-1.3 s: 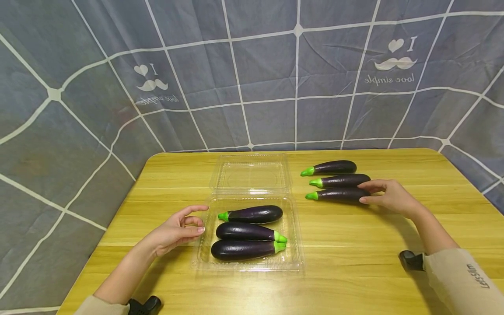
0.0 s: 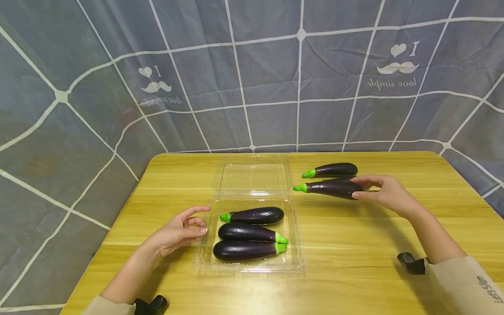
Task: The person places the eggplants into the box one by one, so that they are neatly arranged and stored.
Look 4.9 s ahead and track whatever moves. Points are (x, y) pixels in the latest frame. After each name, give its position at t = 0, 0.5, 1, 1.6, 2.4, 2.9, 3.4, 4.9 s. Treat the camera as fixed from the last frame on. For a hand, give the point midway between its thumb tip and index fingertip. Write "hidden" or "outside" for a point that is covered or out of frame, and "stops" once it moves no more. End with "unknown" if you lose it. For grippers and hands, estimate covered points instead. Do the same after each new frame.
purple eggplant with green stem: (331, 188) (306, 192) (277, 198) (255, 205) (248, 207) stops
right hand: (350, 188) (324, 190) (296, 195) (272, 202) (261, 203) (261, 201) (268, 198) (337, 183)

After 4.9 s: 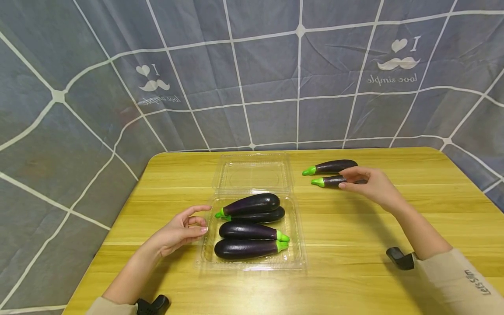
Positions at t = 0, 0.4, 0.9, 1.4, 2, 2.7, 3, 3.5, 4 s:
right hand: (338, 180) (352, 179) (360, 175) (357, 174) (352, 175) (353, 180) (352, 182) stops

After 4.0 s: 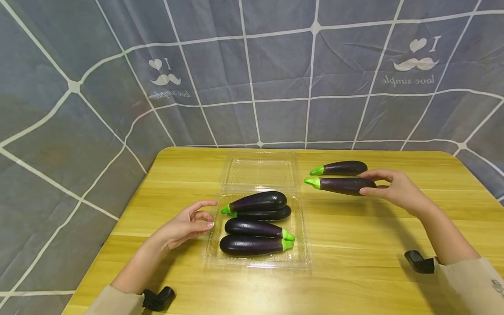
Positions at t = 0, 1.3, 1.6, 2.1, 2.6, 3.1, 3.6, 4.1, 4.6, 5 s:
purple eggplant with green stem: (343, 186) (288, 203) (281, 204) (269, 208) (265, 212) (262, 214) stops
right hand: (359, 184) (304, 201) (295, 203) (283, 207) (278, 211) (276, 213) (272, 217) stops

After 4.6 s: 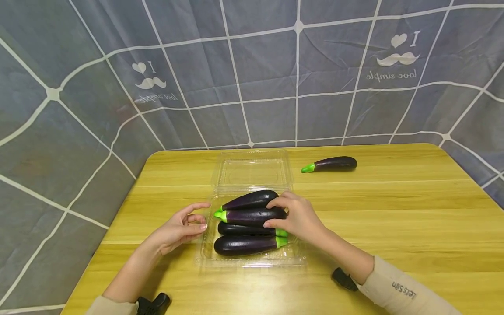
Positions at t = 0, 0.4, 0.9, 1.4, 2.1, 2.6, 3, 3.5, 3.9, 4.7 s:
right hand: (263, 218) (265, 217) (281, 199) (309, 185) (331, 175) (342, 168) (347, 162) (346, 161) (343, 162) (341, 162)

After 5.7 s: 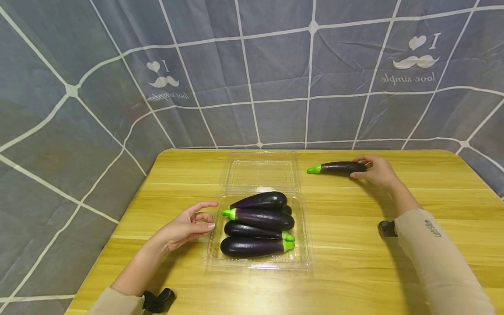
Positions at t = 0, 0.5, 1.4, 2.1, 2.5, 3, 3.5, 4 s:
purple eggplant with green stem: (339, 168) (338, 165) (330, 172) (305, 201) (290, 217) (278, 231) (268, 233) (263, 238)
right hand: (350, 168) (350, 166) (346, 174) (324, 202) (311, 217) (296, 230) (287, 232) (282, 238)

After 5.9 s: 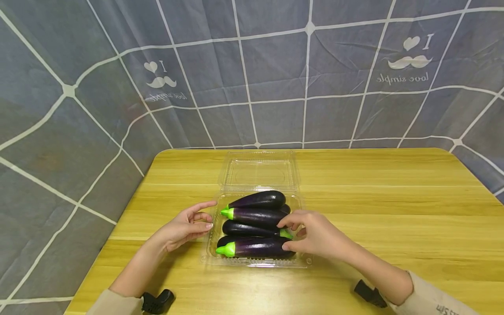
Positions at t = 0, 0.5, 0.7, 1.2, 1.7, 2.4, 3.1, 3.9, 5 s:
clear plastic clamshell box lid: (259, 171) (259, 171) (259, 171) (259, 171) (259, 171) (259, 171) (258, 153) (255, 190) (257, 222)
left hand: (212, 216) (212, 215) (212, 215) (212, 215) (212, 215) (212, 215) (212, 213) (205, 201) (207, 212)
right hand: (279, 239) (287, 220) (292, 209) (303, 189) (301, 188) (299, 190) (299, 191) (299, 195) (302, 201)

